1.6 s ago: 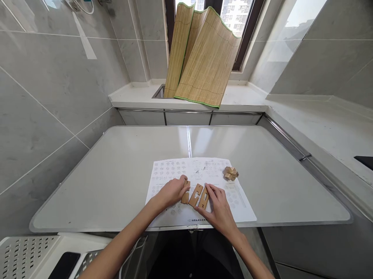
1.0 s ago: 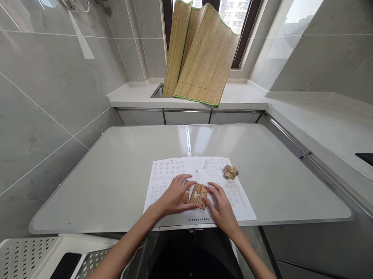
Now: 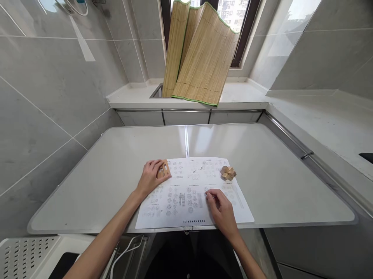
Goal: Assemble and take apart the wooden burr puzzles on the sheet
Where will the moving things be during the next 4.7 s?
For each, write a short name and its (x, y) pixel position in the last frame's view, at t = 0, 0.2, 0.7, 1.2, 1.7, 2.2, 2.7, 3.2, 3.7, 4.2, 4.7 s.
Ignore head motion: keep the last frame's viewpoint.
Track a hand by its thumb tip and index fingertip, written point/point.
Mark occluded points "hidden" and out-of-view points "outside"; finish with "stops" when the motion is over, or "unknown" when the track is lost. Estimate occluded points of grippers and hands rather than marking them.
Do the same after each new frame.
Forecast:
flat brown notched puzzle slat: (160, 171) (156, 170) (145, 167) (147, 171) stops
flat brown notched puzzle slat: (163, 170) (156, 165) (153, 163) (154, 168) stops
flat brown slotted puzzle slat: (167, 169) (161, 164) stops
pale notched wooden puzzle block: (227, 174) (227, 174) (227, 174) (224, 174) (185, 197) (179, 210) (186, 201) (194, 194) (194, 194) (189, 195) (188, 191)
pale notched wooden puzzle block: (229, 175) (229, 175) (229, 175) (226, 176) (189, 200) (182, 213) (189, 201) (198, 194) (197, 196) (197, 201) (162, 190)
pale notched wooden puzzle block: (230, 172) (230, 172) (230, 172) (226, 172) (189, 193) (184, 208) (192, 198) (200, 191) (199, 191) (193, 191) (193, 187)
left hand: (169, 176)/(165, 162) (165, 170)/(160, 159) (167, 184)/(165, 172) (161, 202)/(164, 202) (184, 212)/(181, 185) (185, 230)/(186, 205) (195, 214)/(192, 199) (204, 207)/(199, 196) (203, 206)/(199, 195) (202, 210)/(194, 200) (166, 197)/(161, 182)
right hand: (209, 194)/(206, 197) (209, 194)/(205, 198) (215, 191)/(214, 187) (230, 171)/(236, 175) (194, 191)/(196, 198) (184, 217)/(180, 223) (195, 204)/(191, 198) (203, 198)/(199, 194) (204, 196)/(201, 191) (199, 195)/(195, 191) (198, 192)/(196, 187)

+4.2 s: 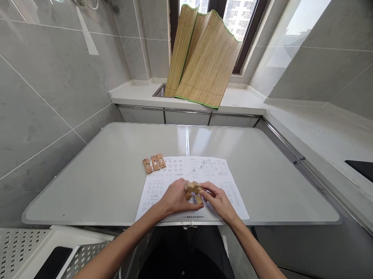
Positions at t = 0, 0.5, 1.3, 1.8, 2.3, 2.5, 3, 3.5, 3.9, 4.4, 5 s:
pale notched wooden puzzle block: (190, 190) (189, 186) (154, 189) (139, 187) (146, 189) (147, 189) (150, 188) (143, 185) stops
pale notched wooden puzzle block: (198, 197) (163, 185) hidden hidden (154, 188) (154, 188) (155, 185) (147, 181) stops
pale notched wooden puzzle block: (195, 187) (194, 183) (160, 186) (151, 188) (158, 185) (159, 185) (160, 183) (153, 179) stops
left hand: (202, 205)/(195, 196) (167, 192)/(162, 178) (155, 196)/(154, 192) (142, 192)/(134, 201) (152, 196)/(143, 198) (156, 196)/(149, 189) (162, 188)/(159, 179) (155, 186)/(145, 174) (150, 190)/(140, 177) (144, 187)/(134, 174) (135, 181)/(132, 178)
right hand: (200, 190)/(196, 187) (199, 187)/(196, 183) (166, 188)/(165, 185) (160, 191)/(162, 191) (162, 188)/(166, 190) (167, 192)/(168, 191) (219, 195)/(219, 193) (225, 194)/(224, 192) stops

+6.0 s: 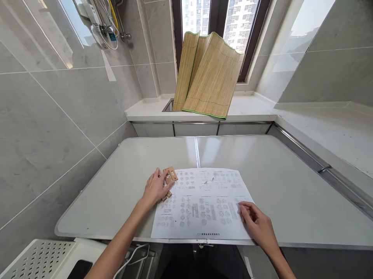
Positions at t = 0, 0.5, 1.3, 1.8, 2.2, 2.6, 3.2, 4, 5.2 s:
flat brown notched puzzle slat: (160, 175) (177, 176) (206, 198) (204, 201) (199, 208) (201, 213) (202, 213) (201, 213) (192, 194)
flat brown notched puzzle slat: (167, 175) (183, 178) (207, 207) (207, 207) (207, 207) (207, 207) (207, 207) (207, 207) (210, 204)
flat brown slotted puzzle slat: (173, 174) (189, 178) (220, 209) (218, 203) (207, 209) (210, 214) (197, 215) (194, 213) (190, 203)
left hand: (173, 182)/(168, 171) (193, 194)/(192, 178) (206, 202)/(201, 200) (197, 202)/(196, 213) (190, 207)/(188, 216) (192, 211)/(192, 220) (191, 211)/(190, 219) (190, 208)/(188, 219) (190, 207)/(194, 210)
right hand: (241, 207)/(240, 208) (242, 206)/(240, 207) (218, 219)/(224, 200) (218, 216)/(222, 194) (207, 225)/(206, 198) (213, 232)/(204, 203) (200, 232)/(191, 204) (198, 231)/(191, 201) (208, 213)/(215, 196)

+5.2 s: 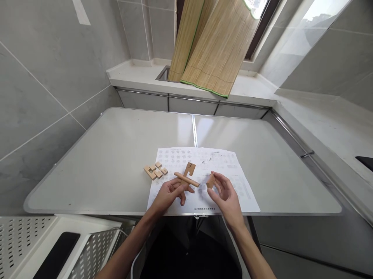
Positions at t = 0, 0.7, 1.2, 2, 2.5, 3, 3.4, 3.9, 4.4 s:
flat brown notched puzzle slat: (189, 171) (195, 176) (196, 180) (236, 157) (237, 152) (238, 155) stops
flat brown notched puzzle slat: (211, 181) (202, 188) (202, 188) (243, 162) (244, 155) (239, 157) stops
flat brown slotted puzzle slat: (186, 180) (187, 182) (188, 186) (232, 161) (234, 155) (243, 156) stops
pale notched wooden puzzle block: (150, 172) (150, 172) (150, 172) (150, 172) (150, 172) (147, 170) (153, 175) (165, 172) (201, 182)
pale notched wooden puzzle block: (156, 170) (156, 170) (156, 170) (156, 170) (156, 170) (157, 171) (157, 171) (170, 170) (206, 181)
pale notched wooden puzzle block: (161, 167) (161, 167) (161, 167) (161, 167) (161, 167) (158, 165) (160, 168) (171, 168) (211, 180)
left hand: (189, 184)/(191, 187) (193, 188)/(194, 193) (198, 196)/(196, 208) (197, 195)/(199, 200) (198, 195)/(199, 198) (168, 177)/(166, 175) (167, 173)/(157, 162) (176, 174)/(168, 162) (213, 194)/(211, 171)
right hand: (207, 189)/(214, 174) (197, 194)/(203, 178) (196, 196)/(202, 181) (234, 165)/(245, 158) (232, 157)/(242, 153) (254, 177)/(257, 174) (254, 178)/(257, 175) (253, 177)/(254, 174) (256, 176)/(255, 174)

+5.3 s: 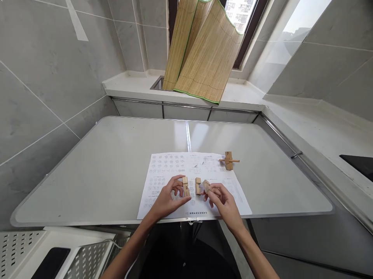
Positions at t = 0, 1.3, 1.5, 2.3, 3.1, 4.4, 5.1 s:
pale notched wooden puzzle block: (186, 187) (188, 186) (189, 188) (190, 191) (188, 187) (188, 198) (188, 201)
pale notched wooden puzzle block: (198, 186) (198, 186) (198, 186) (198, 186) (198, 186) (192, 196) (190, 197)
pale notched wooden puzzle block: (206, 187) (194, 187) (193, 185) (190, 187) (187, 183) (185, 193) (186, 197)
left hand: (190, 197)/(185, 177) (193, 195)/(187, 177) (193, 199)/(189, 179) (194, 204)/(189, 184) (192, 196)/(186, 179) (194, 210)/(190, 189) (192, 213)/(194, 190)
right hand: (208, 192)/(208, 192) (199, 192)/(193, 187) (197, 190)/(194, 184) (198, 190)/(193, 183) (198, 192)/(202, 189) (195, 200)/(189, 195) (196, 195)/(194, 205)

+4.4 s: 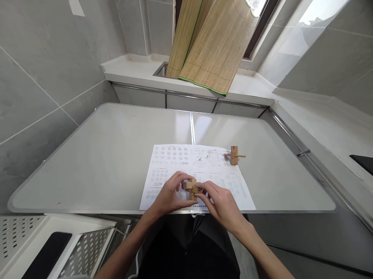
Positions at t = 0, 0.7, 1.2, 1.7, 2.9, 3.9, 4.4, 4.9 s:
pale notched wooden puzzle block: (192, 191) (193, 194) (221, 178) (242, 170) (239, 166) stops
pale notched wooden puzzle block: (196, 189) (194, 190) (224, 177) (245, 169) (242, 166) stops
pale notched wooden puzzle block: (189, 185) (190, 190) (221, 176) (241, 169) (239, 164) stops
left hand: (197, 203)/(194, 181) (196, 206)/(198, 183) (195, 202)/(196, 173) (195, 198)/(197, 183) (159, 177)/(157, 174) (159, 176)/(157, 172) (158, 179)/(156, 174) (156, 178)/(155, 174)
right hand: (200, 193)/(193, 188) (201, 189)/(198, 197) (229, 180)/(225, 187) (247, 174)/(248, 178) (254, 180)/(249, 183) (254, 179)/(249, 182) (251, 180)/(247, 183) (249, 155)/(248, 157)

